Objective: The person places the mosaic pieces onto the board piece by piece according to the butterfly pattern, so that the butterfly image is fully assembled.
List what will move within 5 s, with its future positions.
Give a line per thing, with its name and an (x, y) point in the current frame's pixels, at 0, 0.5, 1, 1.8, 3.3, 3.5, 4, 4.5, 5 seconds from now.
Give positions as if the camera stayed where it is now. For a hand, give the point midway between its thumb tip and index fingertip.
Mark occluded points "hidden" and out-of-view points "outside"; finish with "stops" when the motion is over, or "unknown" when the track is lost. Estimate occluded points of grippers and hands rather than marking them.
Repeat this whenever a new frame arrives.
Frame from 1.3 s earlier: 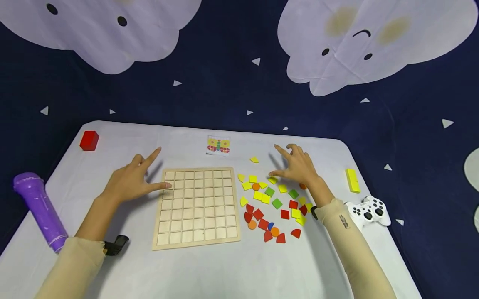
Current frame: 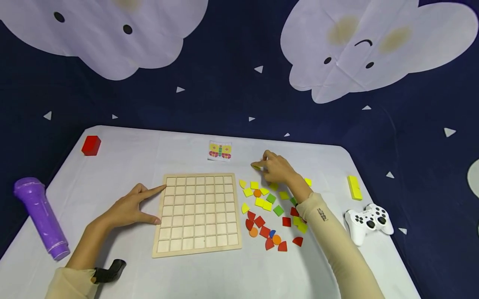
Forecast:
yellow quarter-circle tile: (257, 167) (266, 168) (265, 170) (239, 174) (170, 191) stops
right hand: (260, 168) (268, 167) (269, 171) (243, 176) (172, 191) (171, 192) (201, 183) (250, 183) (255, 186)

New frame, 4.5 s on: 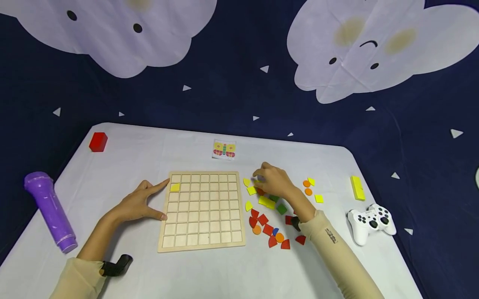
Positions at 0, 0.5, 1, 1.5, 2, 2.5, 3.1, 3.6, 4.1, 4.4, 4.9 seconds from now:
yellow square tile: (258, 183) (257, 183) (257, 182) (230, 184) (193, 186) (184, 186) stops
right hand: (254, 181) (259, 184) (258, 185) (233, 185) (196, 188) (186, 188) (195, 184) (240, 180) (249, 182) (253, 183) (253, 183)

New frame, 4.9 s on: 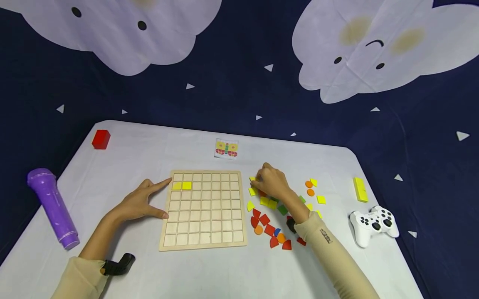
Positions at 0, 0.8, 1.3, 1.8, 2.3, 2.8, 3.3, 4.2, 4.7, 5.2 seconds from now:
yellow quarter-circle tile: (253, 179) (206, 181) (196, 184) stops
orange round tile: (263, 193) (263, 193) (263, 193) (263, 193) (263, 193) (263, 193) (263, 193) (259, 192) (240, 186) (211, 185)
right hand: (255, 182) (209, 186) (199, 188) (197, 187) (214, 185) (249, 184) (265, 192) (260, 194) (241, 188) (212, 186)

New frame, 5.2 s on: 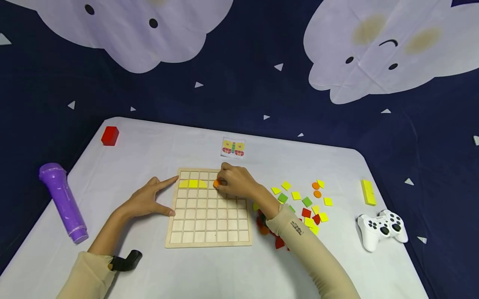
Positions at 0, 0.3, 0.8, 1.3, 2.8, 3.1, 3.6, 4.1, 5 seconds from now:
yellow quarter-circle tile: (257, 205) (257, 205) (257, 205) (257, 205) (258, 197) (239, 189) (222, 185) stops
right hand: (218, 185) (214, 185) (214, 184) (253, 188) (261, 200) (243, 191) (225, 185) (231, 182) (259, 193)

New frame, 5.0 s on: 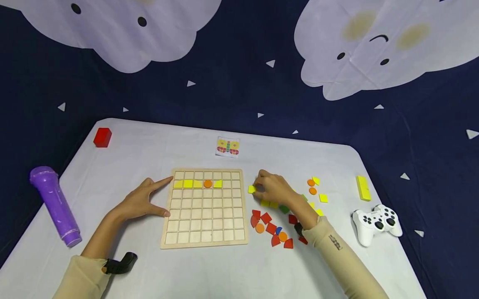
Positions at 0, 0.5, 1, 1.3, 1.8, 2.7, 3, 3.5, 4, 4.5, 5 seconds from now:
yellow square tile: (251, 189) (236, 185) (226, 184) stops
yellow quarter-circle tile: (272, 188) (272, 188) (272, 188) (272, 188) (272, 188) (272, 188) (272, 188) (269, 186) (242, 183) (236, 183) (236, 184)
right hand: (254, 191) (239, 186) (228, 184) (230, 184) (247, 182) (286, 191) (277, 190) (271, 189) (244, 186) (237, 186) (241, 185)

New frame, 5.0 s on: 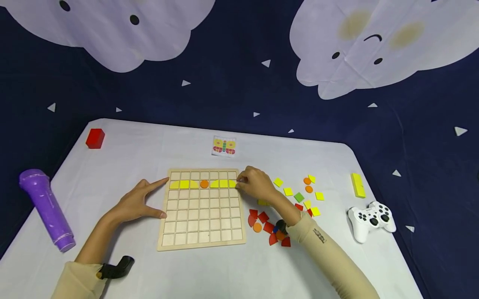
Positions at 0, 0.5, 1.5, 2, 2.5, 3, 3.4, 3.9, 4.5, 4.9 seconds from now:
yellow square tile: (263, 202) (261, 199) (240, 196) (202, 195) (177, 195) (171, 194) stops
right hand: (238, 184) (262, 200) (243, 198) (205, 197) (182, 197) (175, 196) (192, 192) (248, 191) (290, 190) (308, 188)

